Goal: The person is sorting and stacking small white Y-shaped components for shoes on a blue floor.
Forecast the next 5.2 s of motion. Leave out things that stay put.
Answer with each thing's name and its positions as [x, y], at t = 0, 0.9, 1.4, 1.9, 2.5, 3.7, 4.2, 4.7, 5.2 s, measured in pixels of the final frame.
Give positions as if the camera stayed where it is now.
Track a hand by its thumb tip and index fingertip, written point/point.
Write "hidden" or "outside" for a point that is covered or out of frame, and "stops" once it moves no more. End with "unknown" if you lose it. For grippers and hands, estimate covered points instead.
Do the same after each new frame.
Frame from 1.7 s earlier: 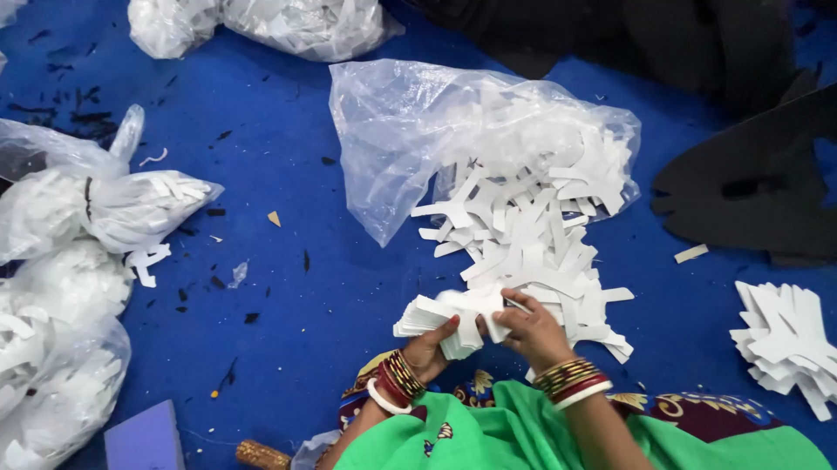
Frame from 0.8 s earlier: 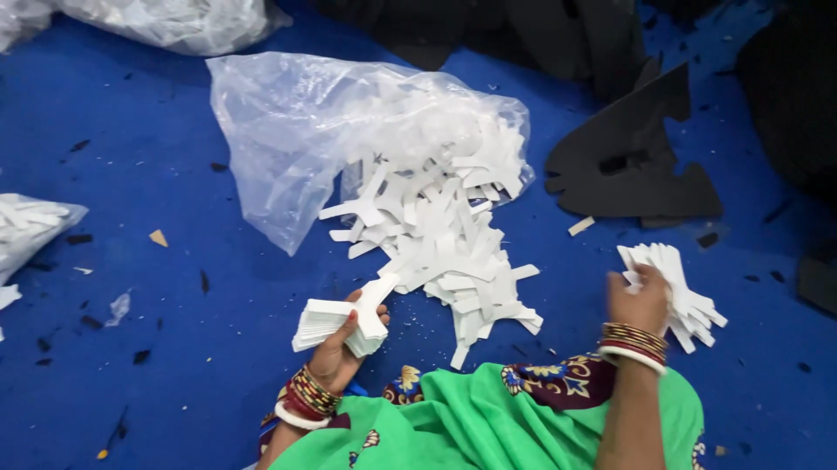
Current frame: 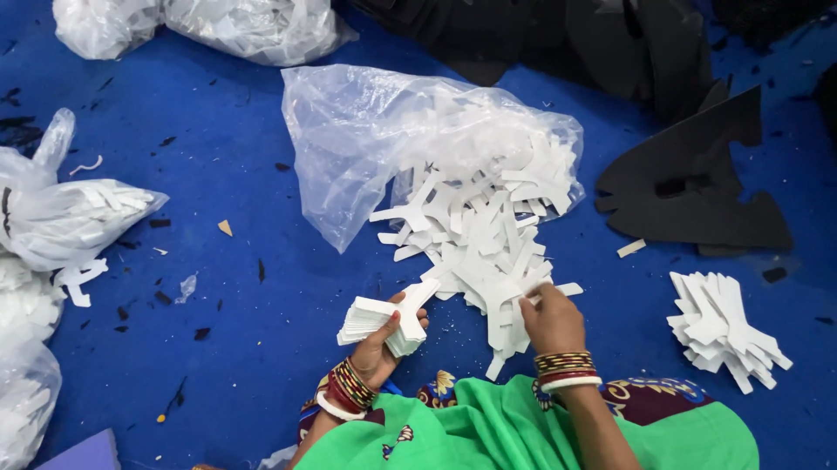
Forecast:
white Y-shaped piece: [536, 290] [723, 310] [730, 331] hidden hidden hidden hidden hidden hidden
white Y-shaped piece: hidden hidden [536, 293] [740, 345] [728, 337] stops
white Y-shaped piece: hidden hidden hidden hidden [543, 304] [576, 285] [511, 306] [479, 316] [498, 309]
right hand: [517, 307]/[524, 300] [697, 310]/[739, 312] [530, 297]/[541, 289] [748, 372]/[760, 350] [544, 321]/[546, 288] [583, 279]/[584, 266] [516, 321]/[526, 293] [489, 323]/[494, 316] [513, 308]/[502, 293]

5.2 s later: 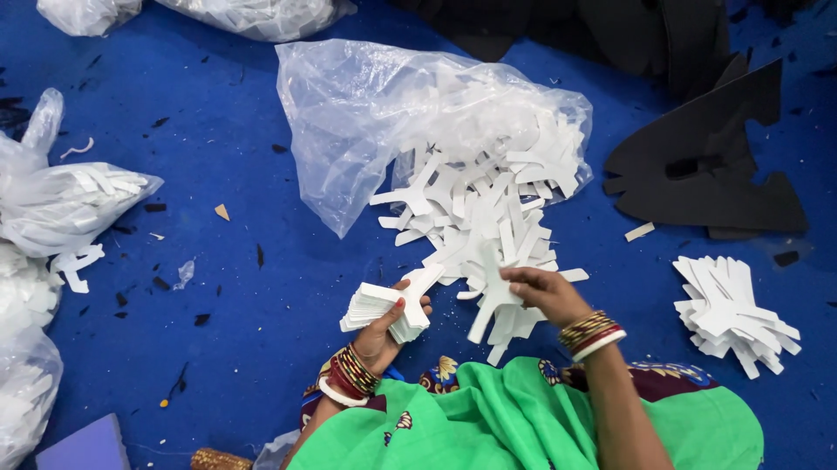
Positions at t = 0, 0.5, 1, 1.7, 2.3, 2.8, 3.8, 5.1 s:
white Y-shaped piece: [497, 290] [496, 319] [511, 276] [512, 286] [630, 269] [793, 317] [730, 306] hidden
white Y-shaped piece: hidden hidden hidden hidden hidden hidden [606, 272] [718, 308]
right hand: [511, 288]/[501, 274] [509, 312]/[484, 287] [527, 277]/[518, 263] [515, 292]/[525, 282] [638, 276]/[631, 271] [793, 320]/[783, 322] [612, 287]/[615, 282] [383, 307]/[377, 288]

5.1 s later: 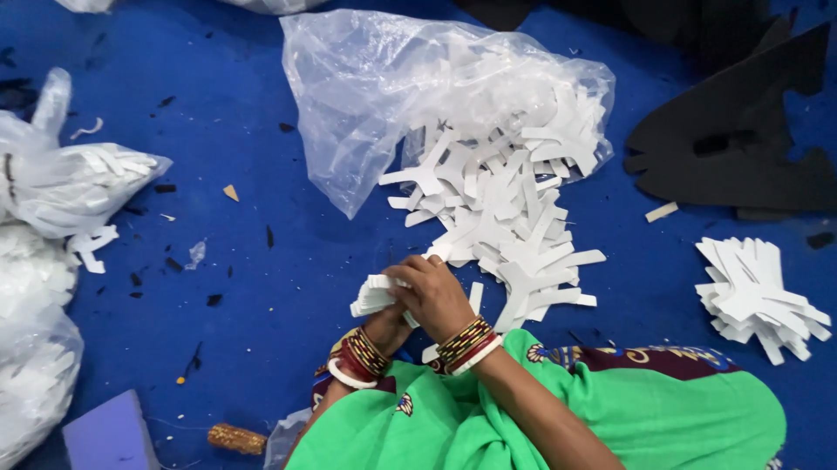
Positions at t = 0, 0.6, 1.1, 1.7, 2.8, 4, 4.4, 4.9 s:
white Y-shaped piece: [471, 313] [470, 333] [454, 342] [743, 271] hidden hidden hidden hidden
left hand: [408, 294]/[413, 276] [398, 278]/[404, 258] [396, 280]/[401, 261] [403, 280]/[408, 261] stops
right hand: [393, 292]/[388, 273] [470, 340]/[490, 330] [454, 348]/[473, 343] [690, 291]/[740, 293] [699, 308]/[697, 282] [533, 290]/[539, 265] [547, 290]/[560, 265] [534, 321]/[539, 288]

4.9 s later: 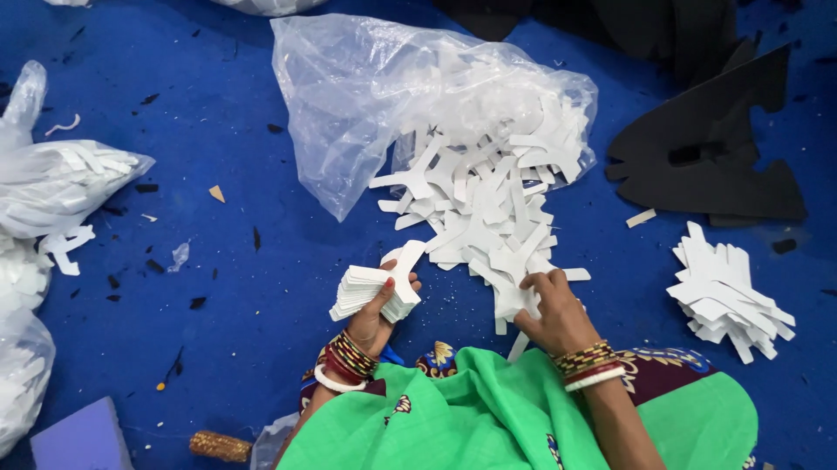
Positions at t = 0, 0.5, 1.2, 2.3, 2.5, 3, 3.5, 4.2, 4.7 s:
white Y-shaped piece: hidden hidden hidden [500, 224] [497, 224] [513, 221] [402, 277] hidden hidden
white Y-shaped piece: hidden hidden hidden hidden hidden hidden hidden [498, 211] [550, 228]
right hand: [519, 317]/[523, 285] [499, 324]/[499, 297] [501, 279]/[502, 268] [488, 249]/[498, 229] [486, 251]/[496, 234] [522, 231]/[526, 225] [421, 287]/[423, 276] [481, 242]/[473, 221] [564, 228]/[563, 215]

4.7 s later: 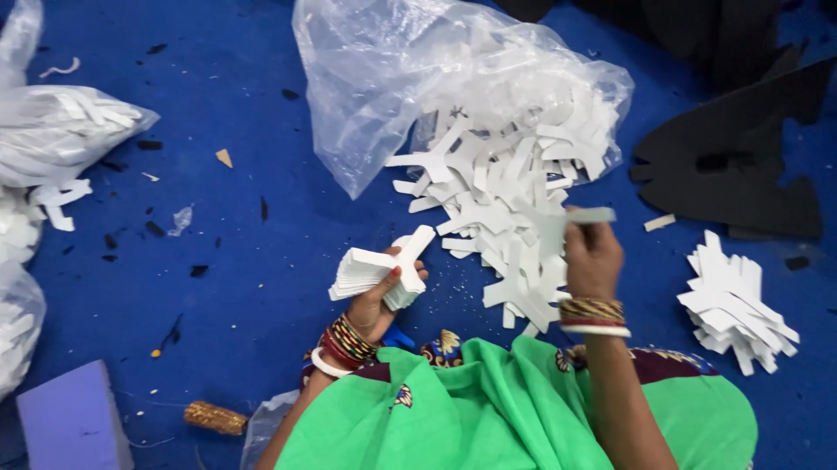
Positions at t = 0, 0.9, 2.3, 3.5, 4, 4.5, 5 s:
white Y-shaped piece: [555, 225] [727, 291] hidden hidden hidden hidden hidden
white Y-shaped piece: hidden hidden hidden hidden [497, 259] [587, 252] [528, 263]
right hand: [569, 226]/[569, 213] [557, 299]/[571, 289] [525, 304]/[538, 304] [498, 268]/[531, 269] [488, 284]/[502, 271] [608, 272]/[615, 263] [521, 286]/[542, 275]

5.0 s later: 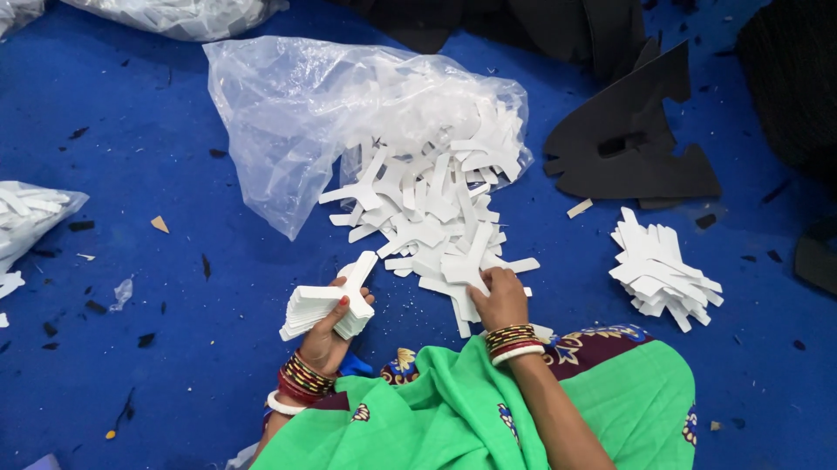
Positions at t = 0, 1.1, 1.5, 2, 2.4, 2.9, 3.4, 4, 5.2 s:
white Y-shaped piece: [471, 266] [699, 254] [677, 270] hidden hidden hidden hidden hidden hidden
white Y-shaped piece: hidden [506, 321] [504, 321] [510, 275] [490, 274] [353, 282] [352, 297] hidden hidden
left hand: [347, 301]/[347, 279] [352, 299]/[354, 278] [348, 303]/[349, 281] [347, 300]/[349, 279] [349, 299]/[350, 279] [332, 304]/[341, 279] [348, 309]/[354, 286] [351, 309]/[355, 289] [346, 312]/[355, 297]
right hand: [469, 289]/[486, 275] [702, 277]/[720, 256] [491, 316]/[518, 313] [504, 289]/[516, 284] [505, 308]/[497, 287] [377, 290]/[370, 292] [364, 286]/[373, 289] [375, 315]/[327, 288] [685, 308]/[735, 316]

